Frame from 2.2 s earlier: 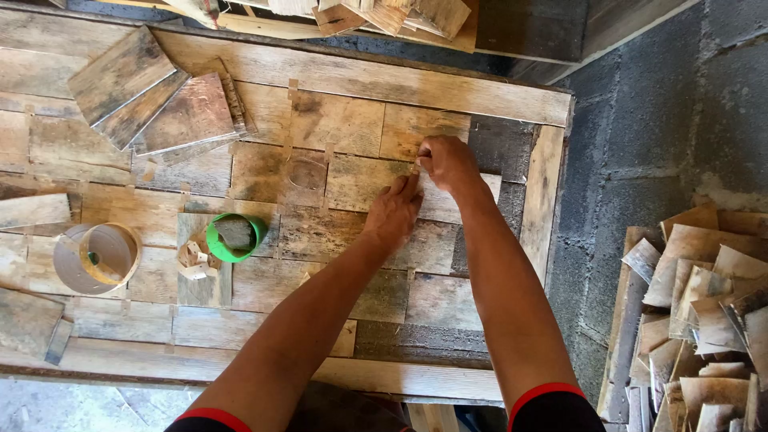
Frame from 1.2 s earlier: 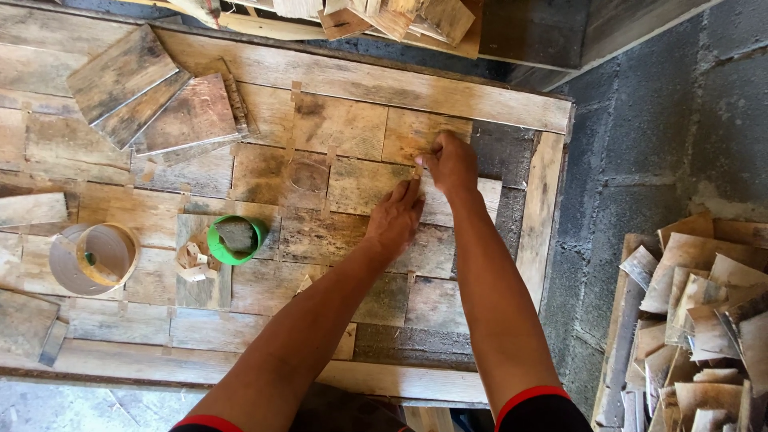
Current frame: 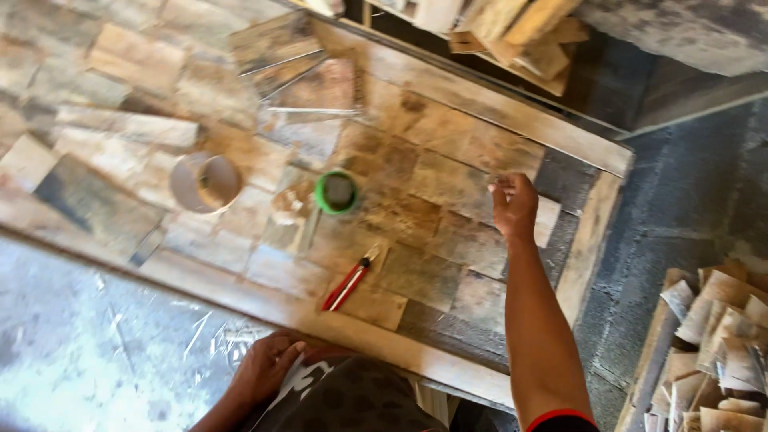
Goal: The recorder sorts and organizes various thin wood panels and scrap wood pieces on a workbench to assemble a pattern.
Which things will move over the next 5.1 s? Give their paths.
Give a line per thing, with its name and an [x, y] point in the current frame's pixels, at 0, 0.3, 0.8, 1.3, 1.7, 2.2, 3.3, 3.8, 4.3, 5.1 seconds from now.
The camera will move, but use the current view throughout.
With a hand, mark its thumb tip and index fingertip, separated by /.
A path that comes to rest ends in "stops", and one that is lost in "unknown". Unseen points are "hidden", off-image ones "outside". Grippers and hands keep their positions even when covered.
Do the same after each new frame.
small brown tape strip: hidden hidden hidden hidden [278, 228] [309, 215] [362, 195] [356, 198] [350, 199] [348, 194]
left hand: [301, 346]/[299, 350] [266, 343]/[264, 343] [258, 314]/[256, 323] [238, 291]/[240, 293] [267, 237]/[266, 231] [298, 209]/[300, 208] [355, 185]/[336, 172] [337, 183]/[320, 171] [345, 197]/[337, 170] [342, 193]/[333, 175]
right hand: [493, 185]/[501, 180] [410, 226]/[409, 226] [292, 229]/[294, 210] [296, 227]/[296, 213] [279, 234]/[283, 219] [312, 219]/[315, 212] [355, 191]/[376, 188] [366, 205]/[384, 199] [362, 201]/[381, 185] [356, 190]/[370, 190]

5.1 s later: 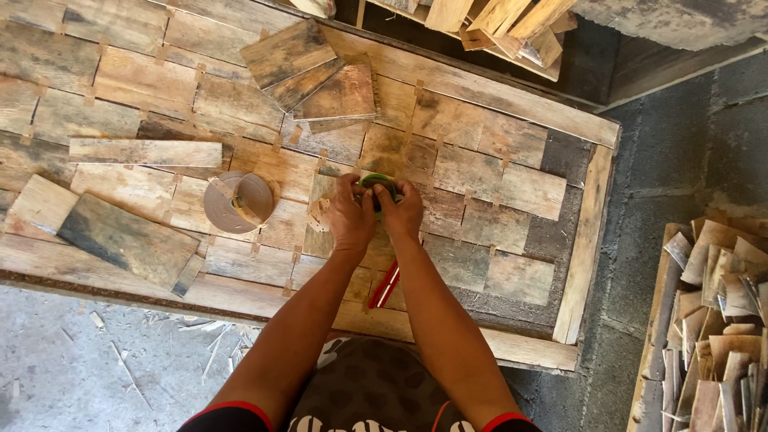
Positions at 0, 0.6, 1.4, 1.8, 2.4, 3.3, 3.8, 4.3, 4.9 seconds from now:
small brown tape strip: [370, 192] [394, 192] [486, 153] [483, 147] [481, 147] [483, 143] [484, 145] [483, 144] hidden
left hand: [365, 191]/[355, 175] [388, 193]/[373, 181] [471, 191]/[476, 174] [473, 187]/[476, 167] [467, 186]/[479, 166] [480, 189]/[480, 163] [487, 196]/[482, 168] [489, 205]/[483, 172] [363, 294]/[363, 289]
right hand: [376, 187]/[386, 185] [403, 188]/[401, 188] [488, 149]/[489, 153] [483, 140]/[487, 144] [481, 143]/[485, 145] [481, 138]/[495, 134] [483, 144]/[497, 132] [481, 150]/[493, 126] [489, 152]/[493, 151]

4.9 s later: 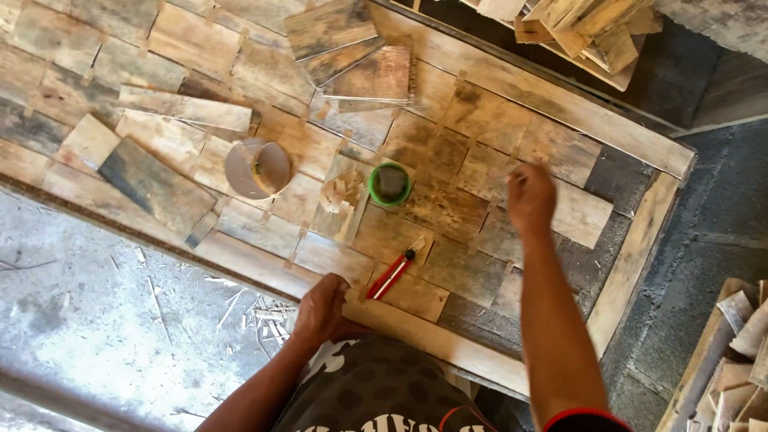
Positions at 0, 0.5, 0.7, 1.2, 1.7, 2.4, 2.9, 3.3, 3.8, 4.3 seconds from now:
small brown tape strip: hidden hidden hidden [333, 229] [345, 221] [384, 187] [396, 191] [392, 194] [387, 192] [385, 185]
left hand: [343, 290]/[345, 286] [306, 258]/[308, 264] [290, 262]/[293, 266] [301, 237]/[310, 246] [351, 213]/[353, 216] [367, 188]/[366, 181] [389, 183]/[368, 169] [380, 180]/[360, 168] [383, 191]/[377, 170] [380, 188]/[368, 167]
right hand: [510, 175]/[515, 174] [340, 225]/[345, 203] [333, 219]/[341, 197] [333, 230]/[338, 226] [347, 233]/[344, 218] [390, 190]/[400, 184] [391, 188]/[410, 188] [400, 200]/[422, 193] [393, 195]/[411, 182] [393, 189]/[413, 178]

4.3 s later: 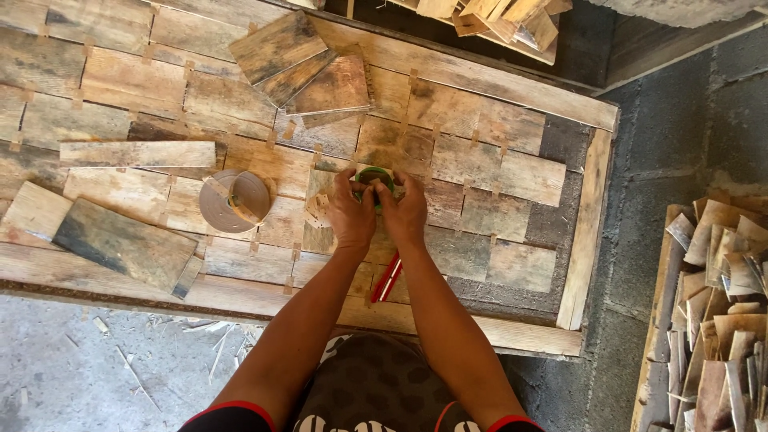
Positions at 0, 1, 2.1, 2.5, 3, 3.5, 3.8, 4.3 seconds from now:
small brown tape strip: [373, 184] [405, 181] [490, 96] [486, 96] [483, 97] [482, 97] stops
left hand: [369, 188]/[353, 170] [406, 180]/[385, 164] [470, 128]/[470, 97] [469, 127]/[473, 97] [462, 124]/[477, 99] [473, 128]/[480, 99] stops
right hand: [382, 186]/[398, 171] [413, 174]/[412, 175] [495, 92]/[493, 96] [483, 95]/[487, 98] [482, 95]/[486, 98] [479, 95]/[483, 98] [478, 96]/[489, 91] [475, 91]/[492, 93]

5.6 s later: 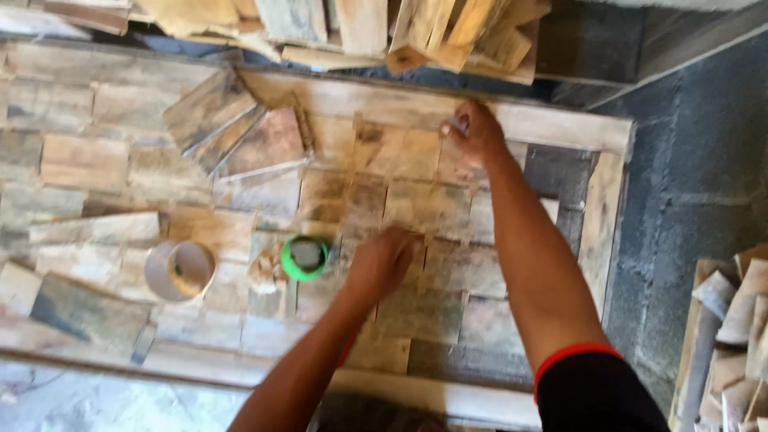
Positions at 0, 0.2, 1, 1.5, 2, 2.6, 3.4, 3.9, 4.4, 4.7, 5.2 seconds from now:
red utility knife: [347, 350] [347, 350] [347, 350] [338, 341] [357, 333] [396, 360] [384, 347] stops
left hand: [409, 250]/[412, 240] [356, 363]/[348, 366] [265, 397]/[266, 382] [242, 393]/[255, 397] [238, 399]/[242, 392] [234, 381]/[237, 379] unknown
right hand: [445, 128]/[459, 117] [451, 129]/[460, 118] [416, 317]/[421, 309] [333, 334]/[361, 323] [354, 328]/[375, 320] [395, 357]/[411, 358] outside [711, 387]/outside [739, 343]/outside [731, 333]/outside outside

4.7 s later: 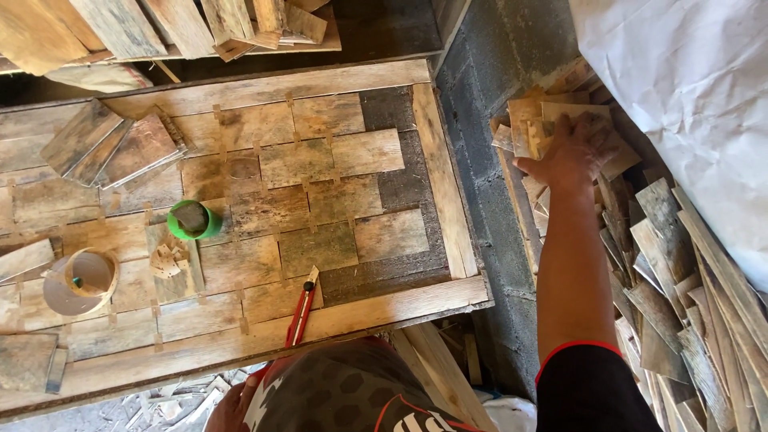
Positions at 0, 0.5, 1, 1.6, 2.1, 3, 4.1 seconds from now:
pale rectangular wood piece: [571, 114] [569, 113] [567, 116] [564, 113] [571, 113] [586, 133] [568, 118]
left hand: [250, 376]/[257, 380] [235, 397]/[262, 364] [253, 373]/[251, 367] [253, 373]/[251, 369] [253, 373]/[251, 368] [254, 368]/[247, 362] [259, 358]/[247, 346]
right hand: [514, 163]/[567, 113] [526, 143]/[564, 116] [574, 128]/[596, 100] [549, 154]/[564, 127] [560, 142]/[569, 143] [573, 154]/[604, 144] [582, 139]/[581, 134]

